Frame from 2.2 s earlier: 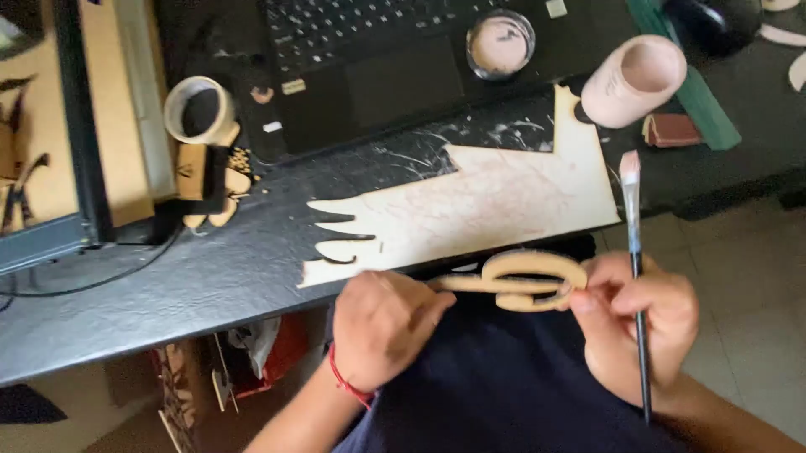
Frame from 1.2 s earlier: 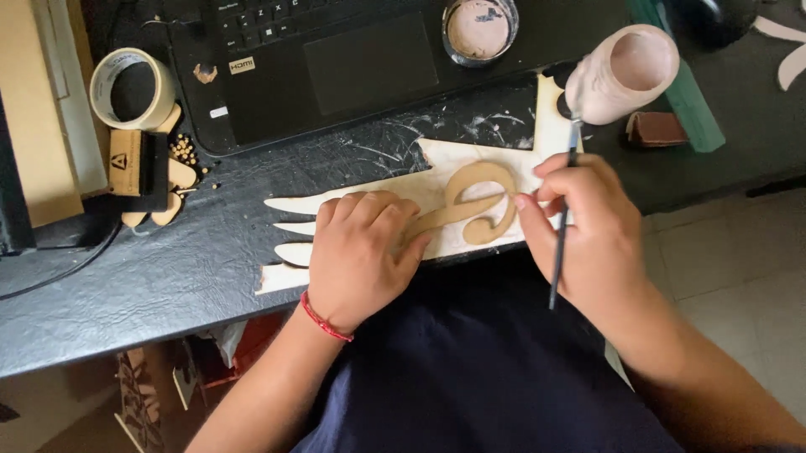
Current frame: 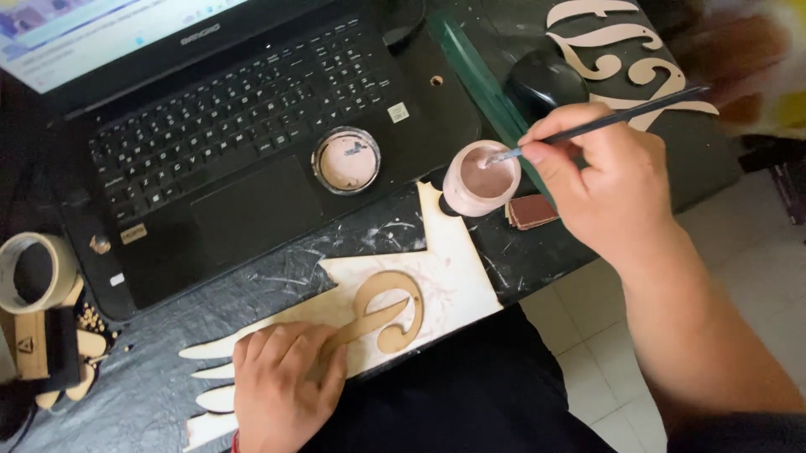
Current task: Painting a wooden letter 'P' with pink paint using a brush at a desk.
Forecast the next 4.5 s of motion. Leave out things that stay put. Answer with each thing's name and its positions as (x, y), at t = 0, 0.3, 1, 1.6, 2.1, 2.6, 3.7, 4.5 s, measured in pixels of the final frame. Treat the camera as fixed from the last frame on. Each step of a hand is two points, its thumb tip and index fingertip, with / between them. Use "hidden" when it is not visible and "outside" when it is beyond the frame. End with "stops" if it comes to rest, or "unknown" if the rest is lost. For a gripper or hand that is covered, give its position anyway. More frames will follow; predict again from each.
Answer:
black-handled paintbrush: (592, 125) (577, 131) (561, 133) (559, 108) (596, 133) (498, 269) (475, 251) (474, 264)
right hand: (529, 142)/(538, 140) (514, 147)/(529, 141) (514, 149)/(532, 143) (509, 140)/(530, 133) (618, 102)/(624, 113) (481, 262)/(500, 255) (432, 253)/(441, 261) (431, 264)/(433, 271)

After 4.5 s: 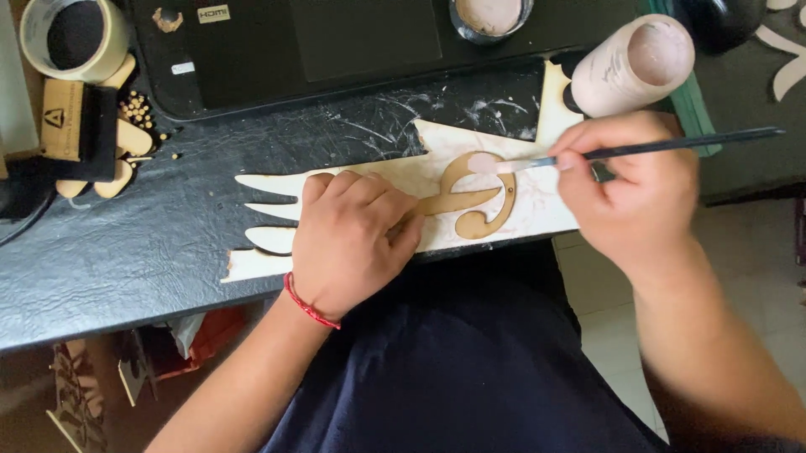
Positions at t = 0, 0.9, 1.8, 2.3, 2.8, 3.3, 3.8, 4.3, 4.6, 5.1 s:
black-handled paintbrush: (632, 150) (657, 171) (655, 180) (642, 124) (651, 115) (650, 113) (653, 139) (668, 128) (643, 130) (665, 170)
right hand: (569, 144)/(571, 151) (592, 158)/(615, 163) (573, 163)/(594, 168) (575, 125)/(583, 123) (588, 120)/(594, 121) (584, 115)/(591, 120) (583, 150)/(592, 147) (596, 137)/(606, 138) (571, 140)/(578, 138) (596, 165)/(601, 164)

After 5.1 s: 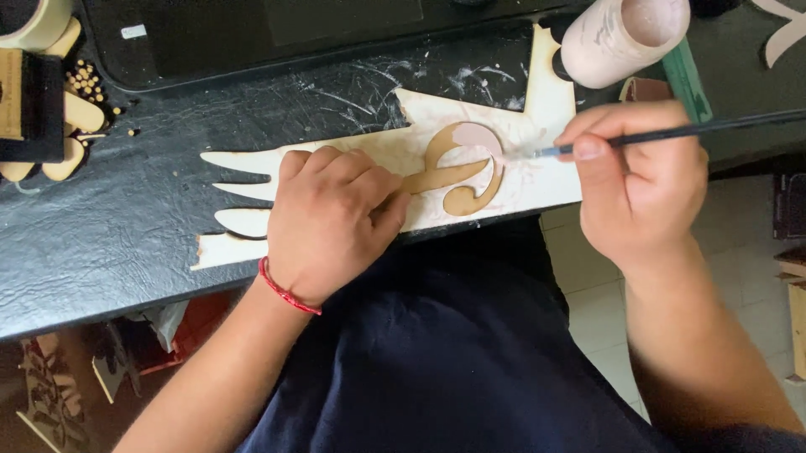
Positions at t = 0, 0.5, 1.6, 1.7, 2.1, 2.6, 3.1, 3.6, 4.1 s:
black-handled paintbrush: (661, 135) (651, 129) (641, 179) (642, 179) (639, 180) (632, 182) (591, 214) (606, 239) (582, 215)
right hand: (588, 132)/(594, 131) (591, 123)/(602, 125) (568, 174)/(583, 173) (579, 172)/(592, 174) (572, 174)/(584, 174) (576, 176)/(593, 176) (558, 207)/(569, 200) (571, 234)/(595, 220) (565, 198)/(568, 210)

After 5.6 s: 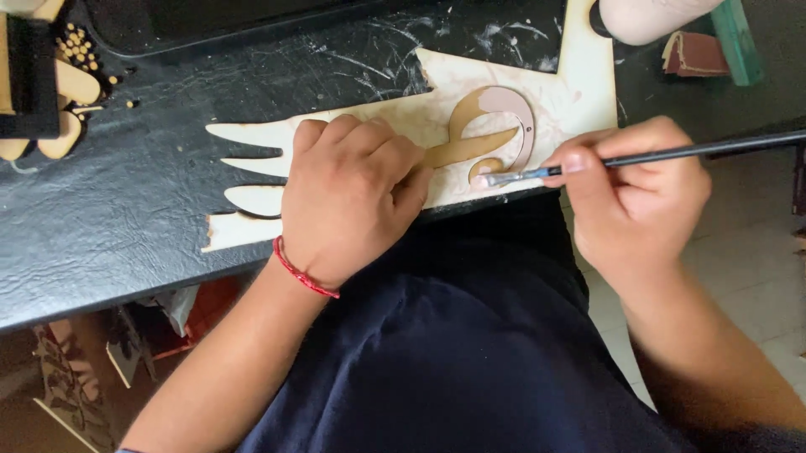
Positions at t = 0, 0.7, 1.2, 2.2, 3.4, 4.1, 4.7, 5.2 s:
black-handled paintbrush: (645, 157) (649, 148) (649, 142) (664, 150) (667, 161) (690, 155) (701, 203) (739, 168)
right hand: (571, 144)/(593, 162) (578, 135)/(595, 150) (571, 129)/(590, 146) (598, 124)/(615, 145) (572, 142)/(586, 162) (602, 133)/(621, 149) (629, 166)/(658, 176) (713, 143)/(719, 146)

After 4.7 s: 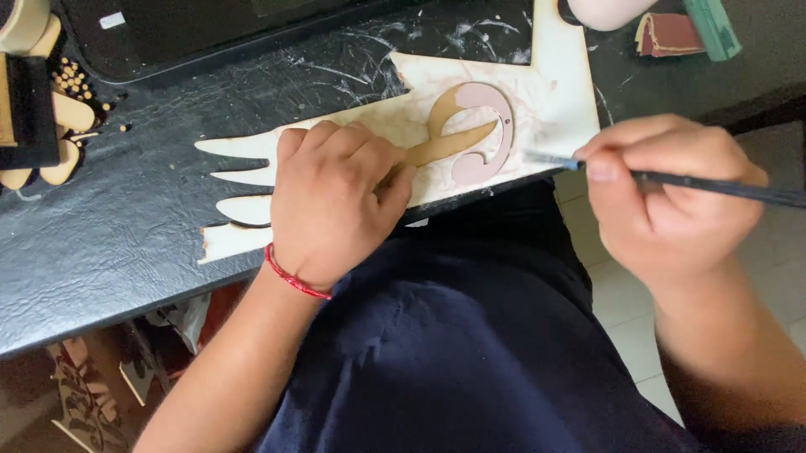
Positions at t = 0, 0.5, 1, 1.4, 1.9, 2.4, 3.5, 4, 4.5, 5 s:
black-handled paintbrush: (671, 180) (702, 142) (675, 45) (702, 111) (633, 153) (629, 158) (639, 60) (574, 46) (549, 79) (549, 85)
left hand: (406, 161)/(391, 177) (406, 166)/(393, 173) (402, 158)/(388, 170) (412, 169)/(400, 148) (415, 172)/(404, 153) (417, 170)/(402, 155) (410, 177)/(394, 169) (409, 166)/(396, 173) stops
right hand: (598, 150)/(628, 157) (672, 120)/(683, 123) (592, 40)/(630, 47) (665, 83)/(688, 88) (547, 126)/(576, 134) (547, 122)/(583, 132) (553, 70)/(578, 65) (486, 66)/(500, 65) (474, 99)/(487, 87) (474, 102)/(490, 91)

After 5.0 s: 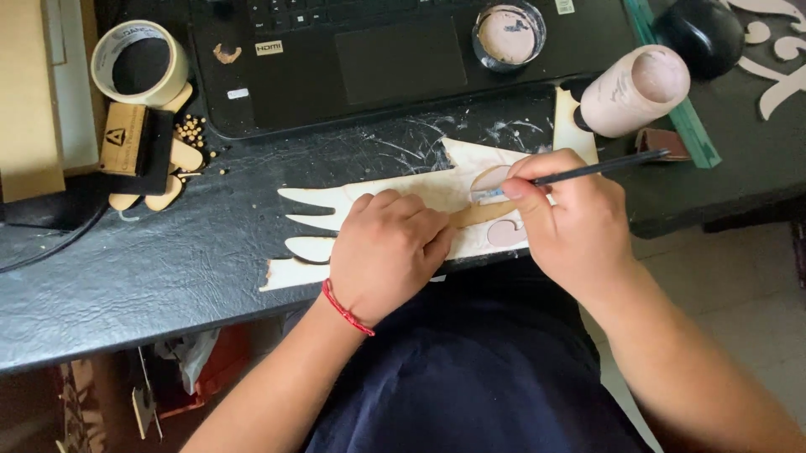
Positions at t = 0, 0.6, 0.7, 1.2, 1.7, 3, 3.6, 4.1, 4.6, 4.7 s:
black-handled paintbrush: (569, 175) (625, 159) (639, 151) (611, 160) (609, 140) (622, 135) (621, 128) (602, 137) (628, 207) (613, 249)
right hand: (510, 181)/(522, 174) (552, 156)/(559, 157) (568, 145)/(579, 148) (542, 162)/(553, 157) (548, 145)/(563, 144) (547, 140)/(552, 140) (554, 127)/(565, 130) (534, 141)/(541, 142) (560, 180)/(572, 197) (548, 219)/(568, 226)

